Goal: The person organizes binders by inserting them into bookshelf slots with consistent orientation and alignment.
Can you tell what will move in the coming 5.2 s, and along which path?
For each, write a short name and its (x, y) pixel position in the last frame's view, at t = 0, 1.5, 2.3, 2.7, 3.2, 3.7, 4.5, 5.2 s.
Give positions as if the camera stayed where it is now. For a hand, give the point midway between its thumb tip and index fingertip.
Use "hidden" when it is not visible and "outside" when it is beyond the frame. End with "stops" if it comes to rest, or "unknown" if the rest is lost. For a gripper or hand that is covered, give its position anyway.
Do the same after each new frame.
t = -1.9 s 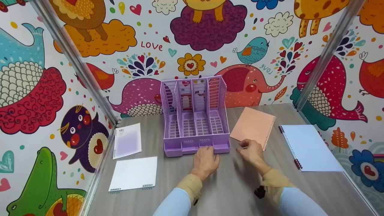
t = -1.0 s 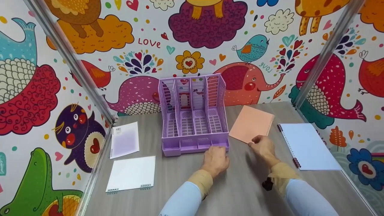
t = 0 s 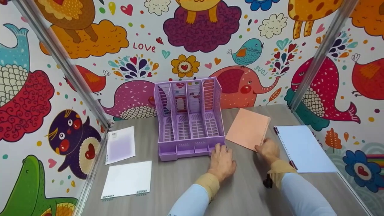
peach spiral notebook: (248, 130) (248, 130) (247, 132) (245, 133) (245, 133) (245, 134) (245, 136) (245, 140)
left hand: (232, 159) (239, 161) (241, 162) (244, 162) (246, 163) (248, 164) (248, 167) (241, 172)
right hand: (260, 148) (260, 151) (258, 154) (255, 156) (251, 158) (261, 143) (265, 132) (264, 132)

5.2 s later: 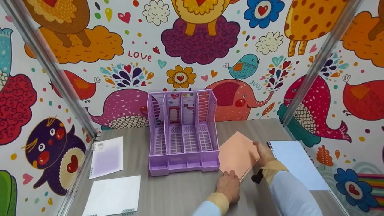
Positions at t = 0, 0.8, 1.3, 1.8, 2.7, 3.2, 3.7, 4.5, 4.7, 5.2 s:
peach spiral notebook: (239, 155) (241, 152) (242, 149) (242, 144) (241, 132) (239, 128) (233, 125) (226, 121) (223, 121) (221, 120)
left hand: (235, 189) (236, 188) (232, 175) (234, 167) (236, 159) (235, 156) (231, 153) (215, 154) (200, 154) (167, 153)
right hand: (258, 147) (252, 145) (256, 146) (254, 142) (241, 134) (240, 131) (234, 128) (230, 122) (229, 124) (226, 123)

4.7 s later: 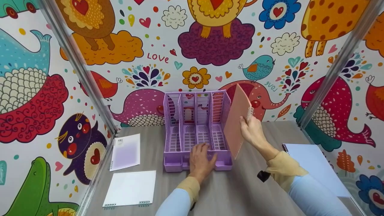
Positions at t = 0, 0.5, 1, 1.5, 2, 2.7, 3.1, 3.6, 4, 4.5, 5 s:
peach spiral notebook: (236, 120) (234, 119) (232, 117) (229, 116) (228, 115) (227, 118) (226, 119) (223, 120) (222, 120) (225, 120) (225, 119)
left hand: (213, 152) (181, 151) (167, 152) (165, 153) (164, 153) (165, 154) (166, 154) (165, 154) (166, 155) (166, 154) (170, 148)
right hand: (241, 123) (239, 123) (237, 121) (233, 119) (231, 117) (230, 119) (230, 122) (230, 121) (229, 122) (229, 127) (230, 128)

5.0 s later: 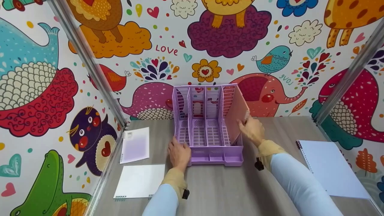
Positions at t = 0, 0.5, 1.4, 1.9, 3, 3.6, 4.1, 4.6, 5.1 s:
left hand: (179, 143) (193, 138) (237, 148) (244, 158) unknown
right hand: (241, 123) (246, 121) (256, 134) (265, 146) (286, 156) (304, 162) (306, 168) (305, 169) (301, 169)

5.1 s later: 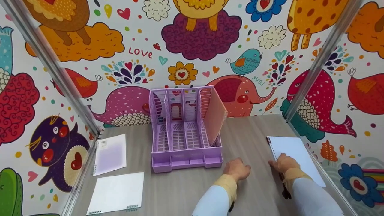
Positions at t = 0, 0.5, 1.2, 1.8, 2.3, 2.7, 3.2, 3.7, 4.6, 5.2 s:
light blue binder notebook: (296, 160) (290, 159) (287, 158) (283, 157) (276, 158) (271, 158) (262, 159) (257, 161) (253, 163) (253, 162)
left hand: (245, 169) (243, 166) (241, 169) (240, 171) (241, 169) (239, 166) (238, 164) (236, 162) unknown
right hand: (275, 164) (271, 166) (268, 165) (265, 166) (258, 168) (254, 168) (248, 169) (243, 172) (237, 178) (247, 176)

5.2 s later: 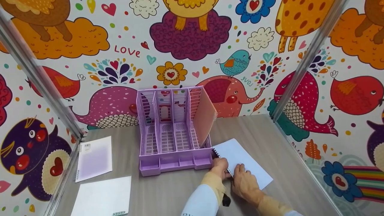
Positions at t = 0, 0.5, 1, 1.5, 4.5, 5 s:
light blue binder notebook: (242, 163) (245, 159) (241, 139) (243, 129) (218, 121) (212, 114)
left hand: (226, 165) (230, 161) (240, 153) (246, 152) (218, 136) (214, 129)
right hand: (236, 176) (238, 172) (237, 162) (241, 157) unknown

